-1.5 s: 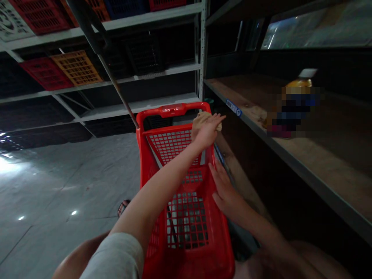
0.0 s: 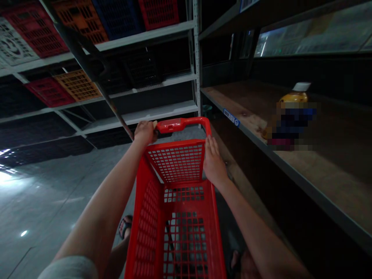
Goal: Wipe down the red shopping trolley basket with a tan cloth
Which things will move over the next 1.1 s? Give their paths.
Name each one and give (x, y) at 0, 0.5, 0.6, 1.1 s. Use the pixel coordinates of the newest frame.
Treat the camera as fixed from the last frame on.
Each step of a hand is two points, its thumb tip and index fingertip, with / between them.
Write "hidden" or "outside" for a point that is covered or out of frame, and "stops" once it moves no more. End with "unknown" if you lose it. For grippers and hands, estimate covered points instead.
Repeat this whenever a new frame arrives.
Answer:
tan cloth: (149, 127) (180, 128) (196, 127) (160, 127)
left hand: (159, 127)/(158, 126) (206, 123)/(208, 125) (211, 129)/(215, 130) (151, 131)/(155, 125)
right hand: (209, 157)/(204, 136) (204, 159)/(197, 136) (204, 160)/(196, 137) (206, 159)/(201, 137)

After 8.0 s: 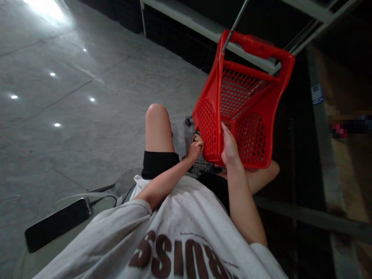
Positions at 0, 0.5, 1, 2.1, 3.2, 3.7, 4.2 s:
red shopping trolley: (241, 109) (238, 102) (245, 96) (240, 92) (237, 99) (228, 98) (218, 90)
tan cloth: hidden (201, 137) (213, 138) hidden (216, 148) (238, 138) (223, 137)
right hand: (224, 128)/(219, 123) (226, 113)/(215, 112) (228, 137)/(226, 130) unknown

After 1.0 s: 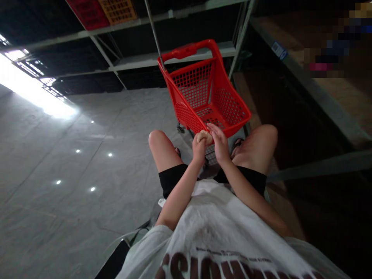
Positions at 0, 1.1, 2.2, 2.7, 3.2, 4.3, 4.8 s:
red shopping trolley: (205, 95) (205, 91) (205, 97) (198, 100) (186, 100) (214, 98) (220, 97)
tan cloth: (205, 137) hidden (217, 143) (231, 125) (214, 131) (220, 128) (217, 123)
left hand: (206, 138)/(209, 138) (215, 128)/(208, 137) (210, 130)/(201, 138) (199, 131)/(196, 137) (206, 131)/(200, 135) (208, 120)/(210, 121) (206, 124)/(209, 129)

